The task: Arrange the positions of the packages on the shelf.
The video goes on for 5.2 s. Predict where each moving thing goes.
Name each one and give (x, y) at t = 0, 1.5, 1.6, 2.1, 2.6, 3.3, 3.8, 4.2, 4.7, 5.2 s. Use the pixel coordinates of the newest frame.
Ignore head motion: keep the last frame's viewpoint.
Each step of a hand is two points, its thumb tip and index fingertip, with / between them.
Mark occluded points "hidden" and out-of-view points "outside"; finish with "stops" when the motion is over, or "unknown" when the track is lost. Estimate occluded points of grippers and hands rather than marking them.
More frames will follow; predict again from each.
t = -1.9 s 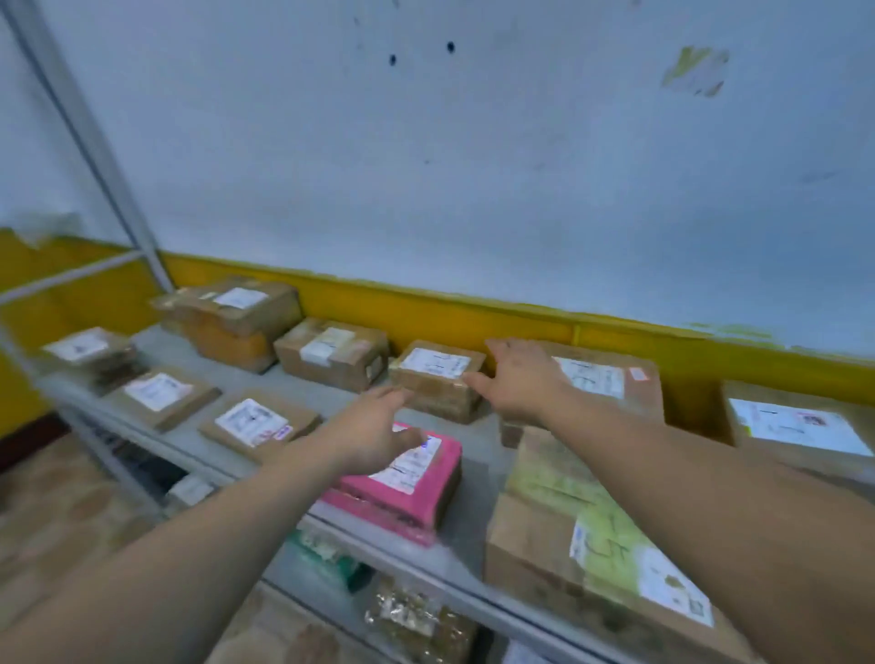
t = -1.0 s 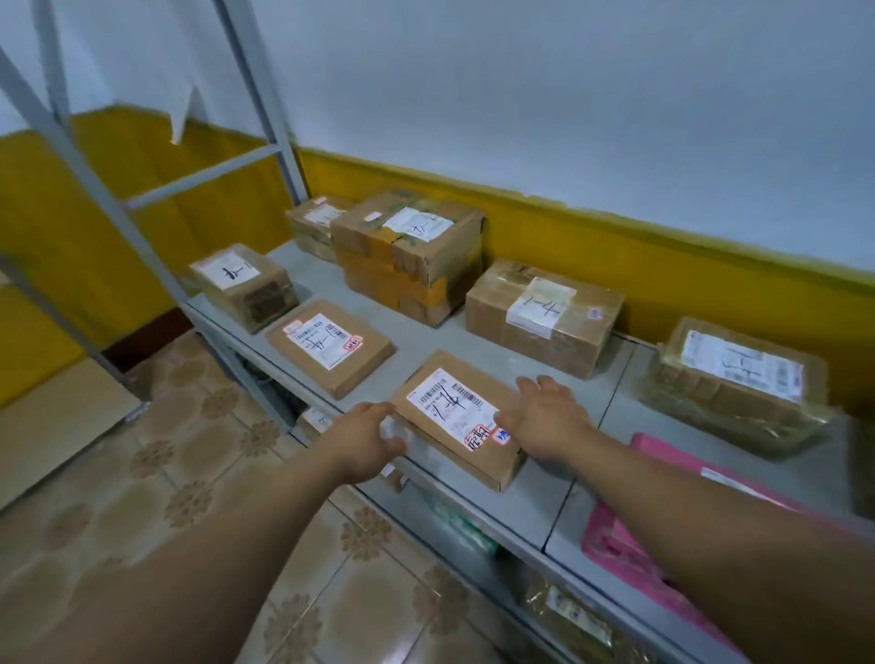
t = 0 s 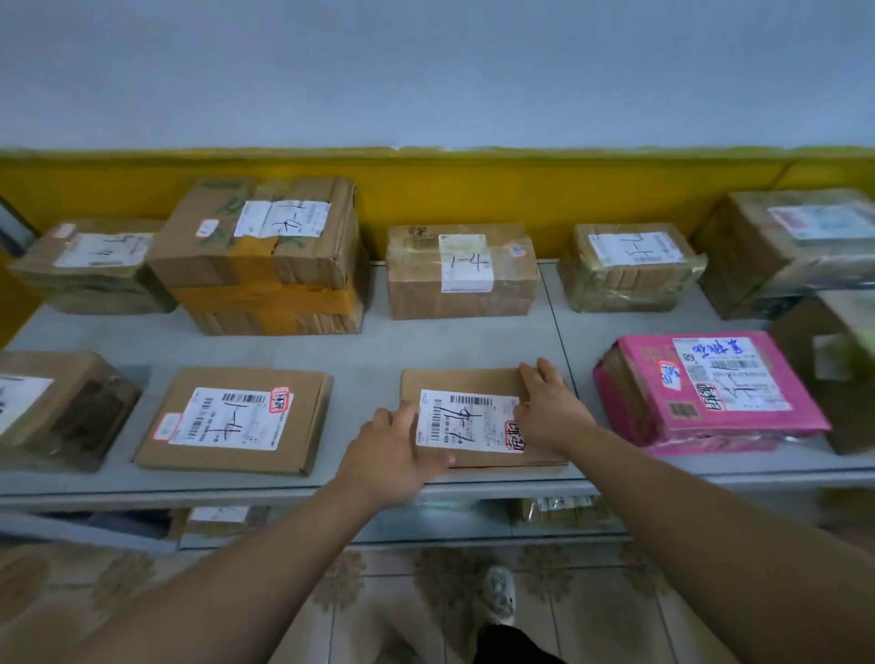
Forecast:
flat cardboard box with two red stickers: (235, 420) (235, 420) (235, 420) (240, 418) (267, 424) (276, 426) stops
clear-taped cardboard box with large scribbled label: (52, 408) (52, 408) (52, 408) (52, 408) (52, 408) (26, 407) (50, 407) (45, 413) stops
small taped cardboard box with white and yellow label: (98, 266) (98, 266) (98, 266) (98, 266) (98, 266) (98, 266) (98, 266) (98, 266) (85, 260) (121, 265)
left hand: (452, 452)/(423, 407) (379, 315)/(369, 287) (340, 339)/(335, 310) (207, 429)/(199, 388) (223, 447)/(216, 393) (16, 389)/(2, 347) outside outside (14, 293)/(8, 268) (69, 267)/(53, 251)
right hand: (518, 402)/(521, 360) (448, 254)/(477, 226) (408, 275)/(438, 244) (280, 394)/(321, 361) (302, 414)/(337, 377) (129, 343)/(181, 305) (26, 389)/(91, 341) (23, 381)/(89, 336) (70, 262)/(122, 238) (122, 256)/(166, 229)

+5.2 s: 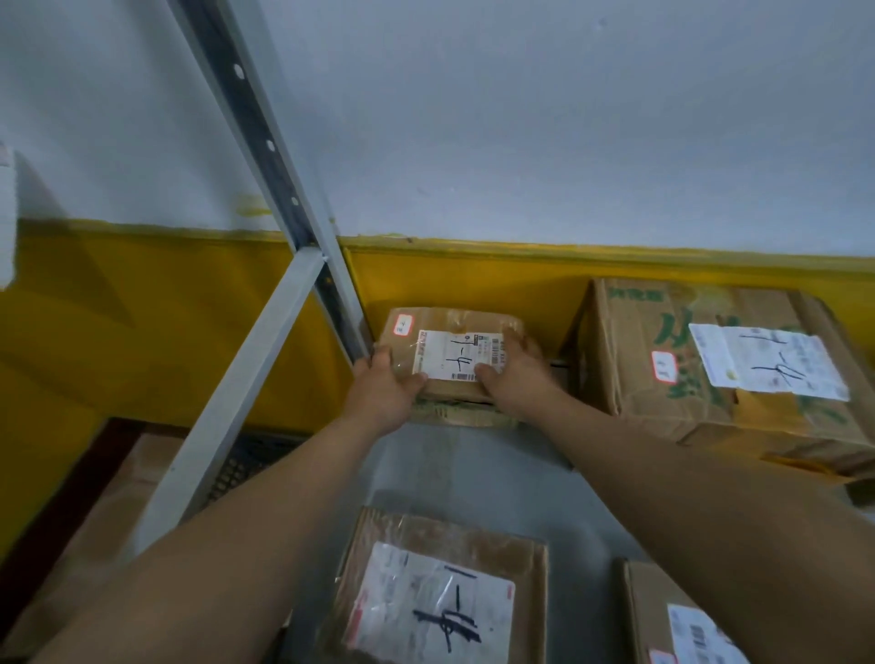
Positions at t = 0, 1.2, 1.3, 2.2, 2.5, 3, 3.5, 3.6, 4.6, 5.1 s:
small taped cardboard box with white and yellow label: (448, 359) (438, 375) (438, 375) (438, 375) (438, 375) (438, 375) (438, 375) (438, 375) (438, 375) hidden
large cardboard box with orange tape: (725, 376) (725, 376) (713, 396) (720, 409) (720, 416) (720, 416) (720, 416) (720, 416) (720, 416) hidden
left hand: (423, 371)/(392, 342) (631, 434)/(596, 355) (664, 415)/(620, 344) (692, 409)/(625, 352) (700, 472)/(650, 369) outside/(576, 622) outside outside outside (428, 656)/(427, 624)
right hand: (477, 362)/(508, 323) (739, 364)/(777, 314) (759, 352)/(788, 309) (781, 367)/(811, 322) (794, 376)/(810, 317) outside/(813, 546) outside outside outside (473, 617)/(488, 578)

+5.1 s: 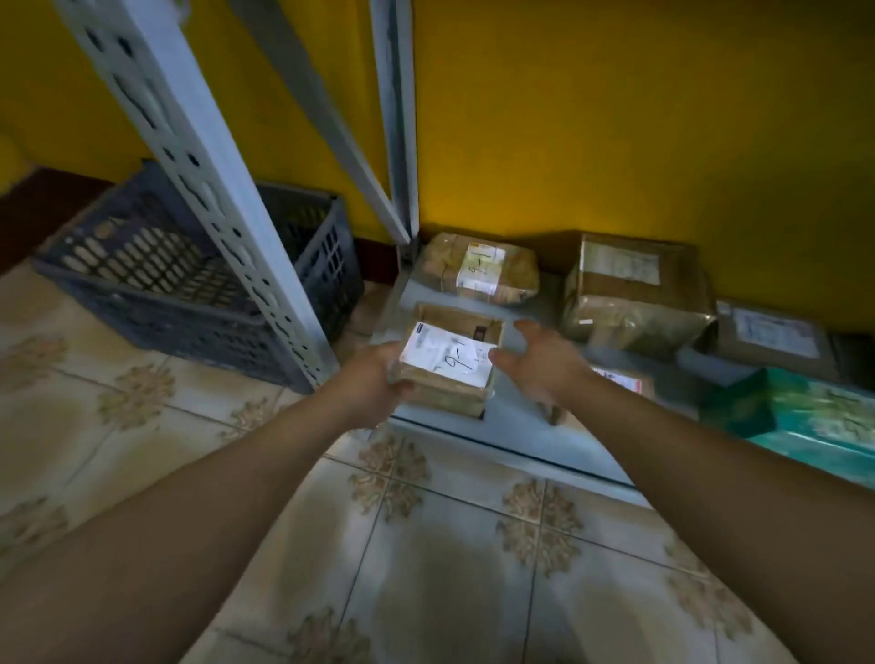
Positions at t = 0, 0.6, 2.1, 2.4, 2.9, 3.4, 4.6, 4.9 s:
small cardboard box marked 2-4: (615, 390) (615, 390) (595, 406) (568, 406) (573, 416) (585, 417) stops
left hand: (416, 380)/(419, 350) (420, 368)/(412, 336) (498, 369)/(486, 326) (492, 370)/(486, 327) (494, 371)/(487, 328) (485, 343)/(460, 303) stops
right hand: (491, 346)/(517, 315) (472, 353)/(490, 319) (571, 375)/(596, 349) (541, 380)/(566, 359) (549, 390)/(576, 370) (511, 312)/(537, 286) (473, 290)/(483, 254) (504, 265)/(522, 231)

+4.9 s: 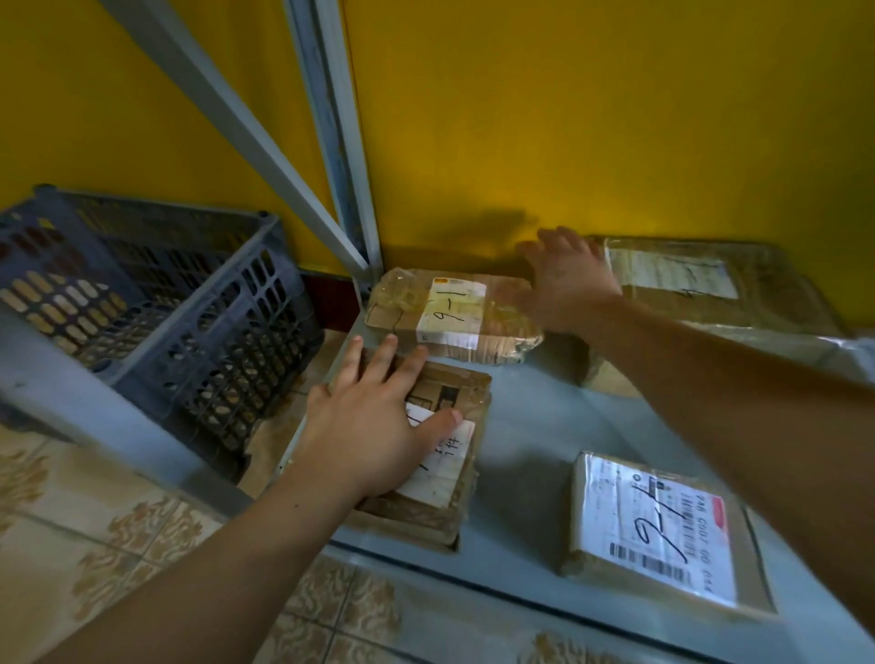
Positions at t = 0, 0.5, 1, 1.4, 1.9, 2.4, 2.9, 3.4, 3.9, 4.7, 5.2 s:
left hand: (456, 405)/(422, 335) (458, 403)/(420, 337) (460, 401)/(422, 336) (486, 393)/(453, 325) (753, 561)/(711, 457) (756, 542)/(710, 445) (746, 533)/(705, 443) (774, 519)/(727, 441) (820, 542)/(722, 441) (777, 521)/(728, 442) (792, 523)/(735, 444)
right hand: (492, 280)/(516, 233) (599, 294)/(649, 271) (584, 291)/(628, 269) (680, 288)/(725, 266) outside outside outside outside outside outside outside

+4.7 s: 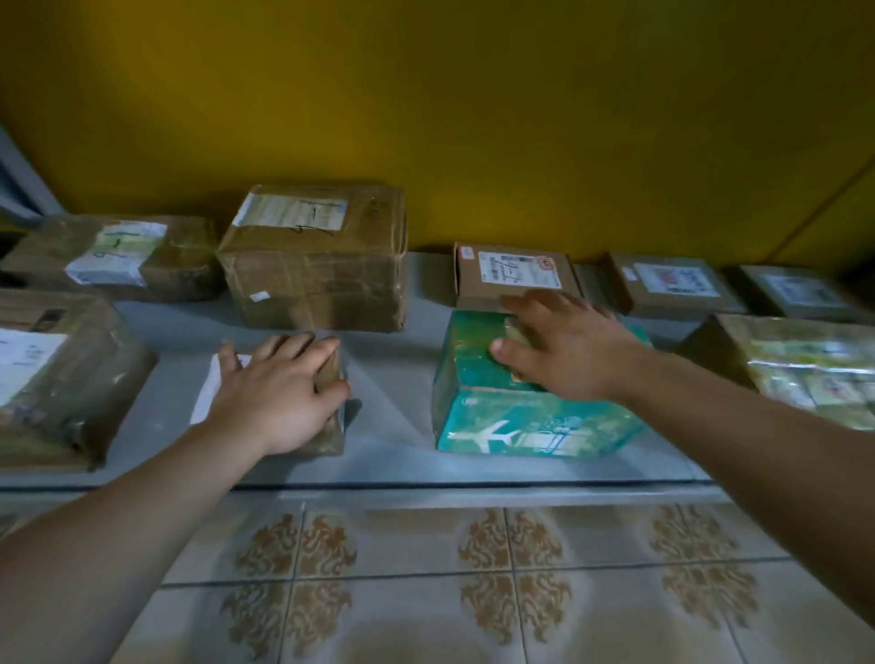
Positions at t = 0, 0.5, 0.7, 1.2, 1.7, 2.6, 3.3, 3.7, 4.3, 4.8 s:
wide glossy cardboard box with yellow tape: (793, 367) (793, 367) (793, 367) (793, 367) (818, 396) stops
left hand: (347, 372)/(337, 326) (348, 369)/(339, 326) (398, 354)/(373, 298) (810, 410)/(755, 326) (829, 408)/(776, 350) outside/(826, 340) outside/(851, 336) outside/(844, 337) outside/(844, 337) outside/(855, 341)
right hand: (490, 339)/(499, 291) (533, 347)/(565, 299) (626, 339)/(661, 291) outside outside/(871, 348) outside outside outside outside outside

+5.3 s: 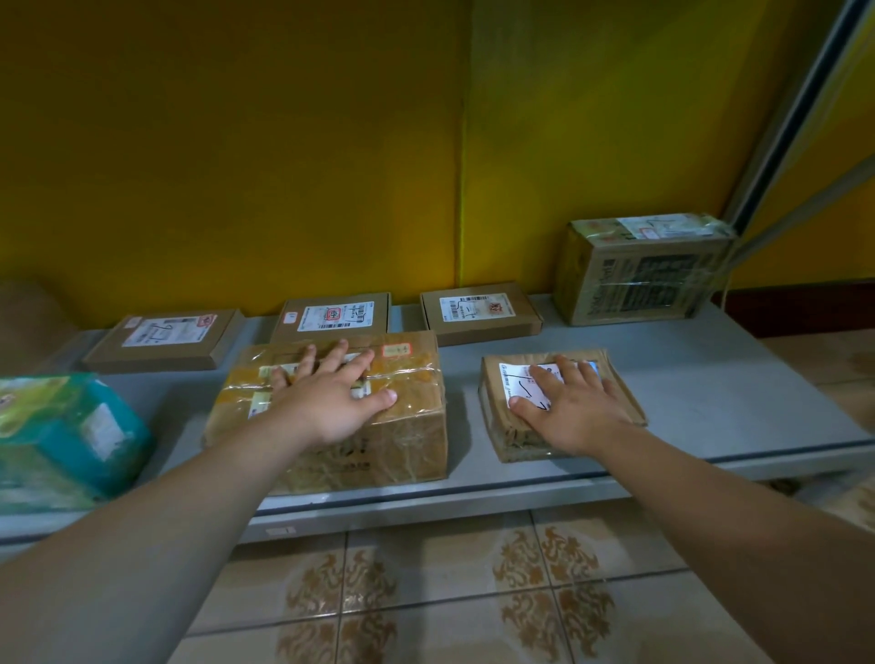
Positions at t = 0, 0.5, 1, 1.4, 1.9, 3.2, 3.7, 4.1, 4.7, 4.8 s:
small cardboard box with blue-cornered label: (561, 401) (541, 408) stops
left hand: (396, 385)/(373, 345) (398, 374)/(373, 332) (397, 372)/(372, 331) (391, 366)/(370, 328) (391, 368)/(373, 330) (351, 351)/(318, 322) (441, 348)/(423, 307) (572, 341)/(543, 299) (601, 262)/(554, 239) (596, 248)/(548, 235)
right hand: (511, 394)/(532, 360) (464, 344)/(500, 322) (437, 332)/(472, 310) (449, 317)/(471, 300) (455, 333)/(468, 309) (401, 313)/(406, 287) (526, 303)/(550, 277) (672, 305)/(694, 288) (672, 216)/(683, 198) (662, 223)/(673, 207)

